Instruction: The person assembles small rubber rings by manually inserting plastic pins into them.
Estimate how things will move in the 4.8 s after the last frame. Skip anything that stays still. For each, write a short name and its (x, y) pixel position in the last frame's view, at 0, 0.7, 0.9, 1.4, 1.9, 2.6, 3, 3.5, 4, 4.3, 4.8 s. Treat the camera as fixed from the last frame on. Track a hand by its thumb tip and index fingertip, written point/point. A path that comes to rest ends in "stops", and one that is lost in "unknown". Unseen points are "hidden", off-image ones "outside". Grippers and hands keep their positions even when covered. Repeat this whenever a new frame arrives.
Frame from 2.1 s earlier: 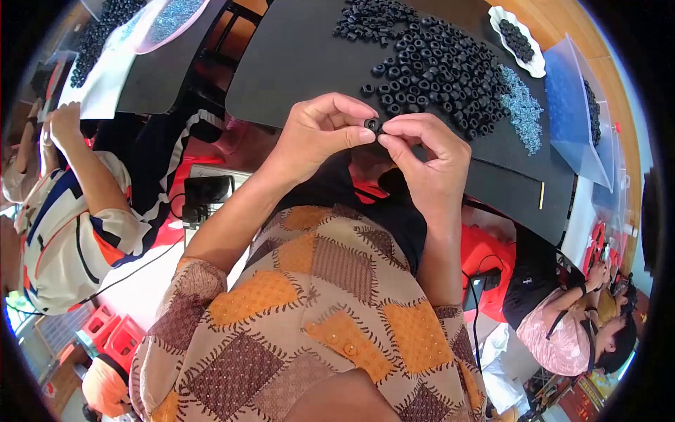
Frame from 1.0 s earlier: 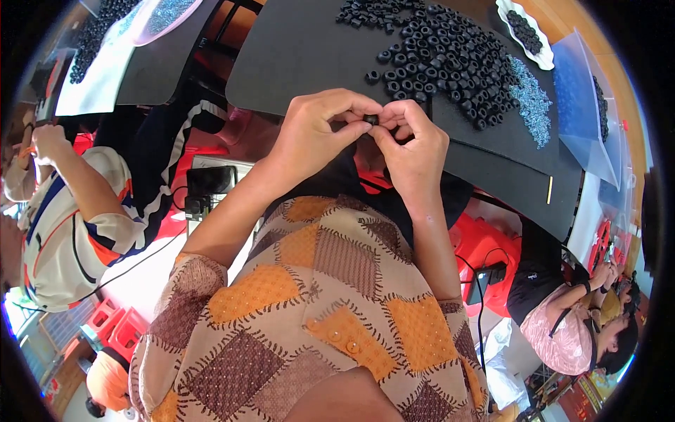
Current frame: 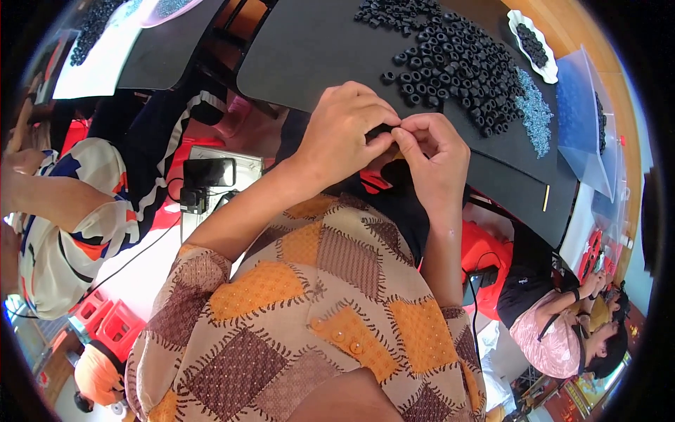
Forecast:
black rubber ring: hidden hidden hidden (399, 129) hidden hidden (398, 135) (396, 121) (394, 116) (397, 107) (412, 103)
left hand: (388, 134)/(393, 121) (386, 131)/(381, 117) (388, 134)/(386, 121) (391, 136)/(393, 124) (393, 135)/(395, 124) (391, 129)/(393, 117) (390, 140)/(396, 127) (393, 122)/(396, 110) (389, 120)/(393, 106) (394, 112)/(392, 102) (402, 106)/(411, 104)
right hand: (401, 131)/(404, 129) (362, 94)/(372, 39) (386, 91)/(408, 11) (419, 73)/(443, 77) (428, 100)/(408, 120) (396, 111)/(389, 131) (432, 122)/(431, 121) (406, 133)/(410, 112) (402, 130)/(408, 114) (403, 131)/(412, 109) (411, 121)/(424, 109)

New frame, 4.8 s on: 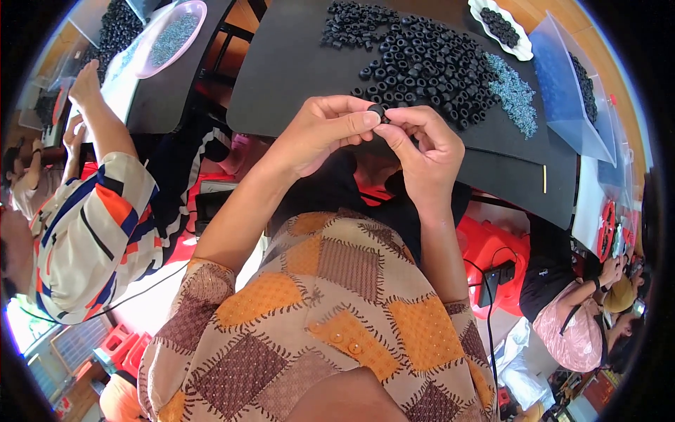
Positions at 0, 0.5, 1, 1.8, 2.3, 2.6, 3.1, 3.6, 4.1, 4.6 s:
black rubber ring: (377, 112) (381, 117) (390, 126) (390, 133) (391, 139) (389, 144) (382, 158) (377, 179) (368, 154) (361, 131)
left hand: (368, 116)/(377, 113) (374, 122)/(381, 107) (379, 127)/(388, 116) (384, 135)/(388, 123) (385, 138)/(391, 129) (383, 143)/(389, 136) (379, 155)/(378, 118) (376, 182)/(384, 133) (362, 152)/(365, 123) (358, 134)/(356, 106)
right hand: (379, 128)/(387, 114) (384, 131)/(391, 120) (395, 130)/(400, 128) (400, 130)/(398, 145) (400, 137)/(399, 150) (394, 143)/(397, 153) (374, 171)/(369, 140) (368, 188)/(366, 161) (359, 166)/(360, 138) (367, 147)/(360, 124)

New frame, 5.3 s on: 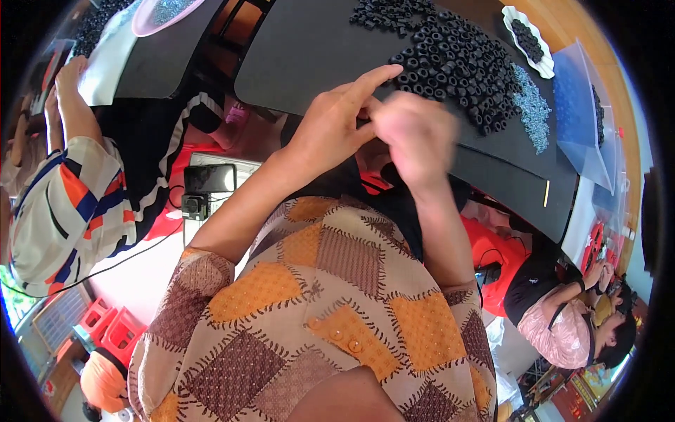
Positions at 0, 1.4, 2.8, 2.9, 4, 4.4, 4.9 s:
black rubber ring: hidden hidden hidden hidden (346, 62) (347, 63) (370, 81)
small black plastic plug: hidden hidden hidden hidden hidden (420, 15) (399, 85)
left hand: (382, 125)/(397, 71) (398, 139)/(405, 90) (380, 91)/(378, 123) (380, 91)/(380, 120) (343, 68)/(350, 54) (340, 68)/(346, 51) (361, 90)/(366, 63)
right hand: (389, 122)/(382, 139) (396, 150)/(401, 125) (461, 81)/(471, 65) (461, 80)/(470, 64) (417, 17)/(414, 7) (421, 22)/(421, 16) (401, 95)/(406, 81)

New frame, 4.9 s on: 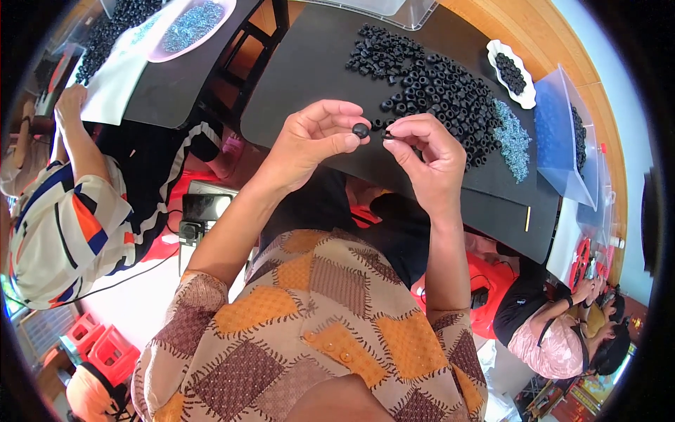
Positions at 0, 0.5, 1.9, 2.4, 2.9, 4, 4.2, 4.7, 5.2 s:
black rubber ring: (361, 130) (378, 140) (376, 157) (377, 167) (382, 164) (349, 133) (353, 130) (349, 129) (389, 165)
small black plastic plug: (387, 134) (391, 141) (386, 159) (385, 168) (391, 167) (397, 160) (397, 160) (397, 160) hidden
small blue plastic pin: hidden hidden hidden hidden hidden hidden hidden (517, 186) (402, 174)
left hand: (353, 138)/(358, 112) (365, 145)/(378, 127) (370, 165)/(373, 149) (370, 172)/(376, 157) (376, 172)/(382, 153) (344, 142)/(346, 122) (346, 140)/(349, 121) (342, 138)/(346, 119) (379, 174)/(385, 154)
right hand: (388, 143)/(393, 131) (392, 150)/(398, 141) (389, 166)/(394, 162) (385, 176)/(392, 170) (390, 172)/(397, 166) (479, 174)/(484, 173) (521, 187)/(525, 188) (515, 188)/(518, 188) (406, 180)/(414, 175)

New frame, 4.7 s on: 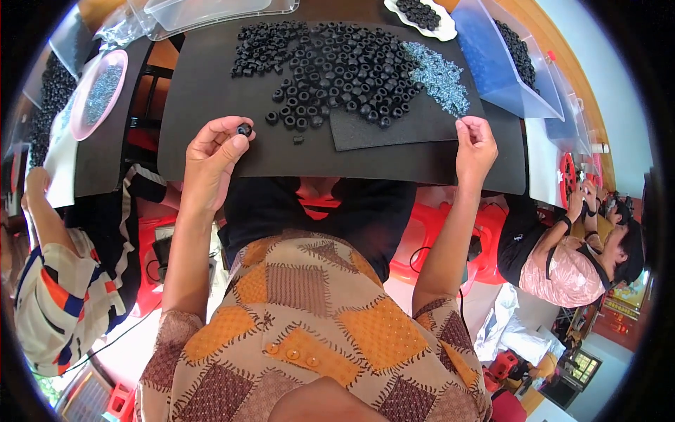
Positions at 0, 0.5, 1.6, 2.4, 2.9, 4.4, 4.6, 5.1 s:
black rubber ring: (244, 130) (285, 148) (254, 145) (271, 156) stops
small black plastic plug: (298, 139) hidden hidden (277, 161) stops
small blue plastic pin: (459, 119) (297, 152) (257, 146) hidden hidden hidden hidden hidden
left hand: (240, 141)/(238, 122) (278, 161)/(278, 139) (246, 156)/(247, 134) (267, 169)/(267, 150) (270, 167)/(269, 150) stops
right hand: (456, 122)/(460, 121) (306, 156)/(307, 148) (305, 143)/(309, 134) (289, 167)/(289, 158) (287, 164)/(286, 150) (286, 158)/(292, 151) (285, 158)/(289, 151) (284, 161)/(286, 151)

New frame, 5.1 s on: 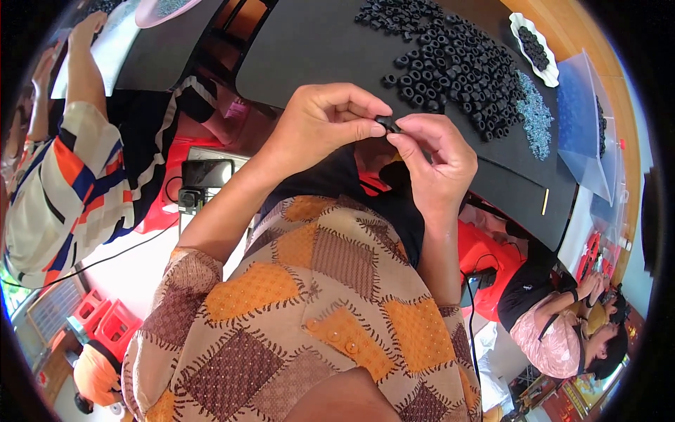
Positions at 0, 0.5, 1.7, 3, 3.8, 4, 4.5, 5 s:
black rubber ring: (385, 122) (365, 113) (370, 115) (378, 122) (374, 110) (372, 107) (382, 112) (395, 126)
small black plastic plug: (394, 128) (373, 116) hidden hidden hidden hidden hidden hidden
left hand: (376, 131)/(382, 116) (354, 120)/(362, 108) (369, 124)/(372, 109) (371, 129)/(372, 115) (366, 125)/(369, 113) (364, 117)/(363, 105) (369, 106)/(379, 113) (386, 122)/(388, 132)
right hand: (391, 134)/(401, 125) (370, 123)/(380, 116) (377, 119)/(382, 115) (483, 117)/(464, 139) (370, 47)/(376, 84) (430, 48)/(424, 78) (375, 122)/(378, 96) (384, 132)/(397, 112)

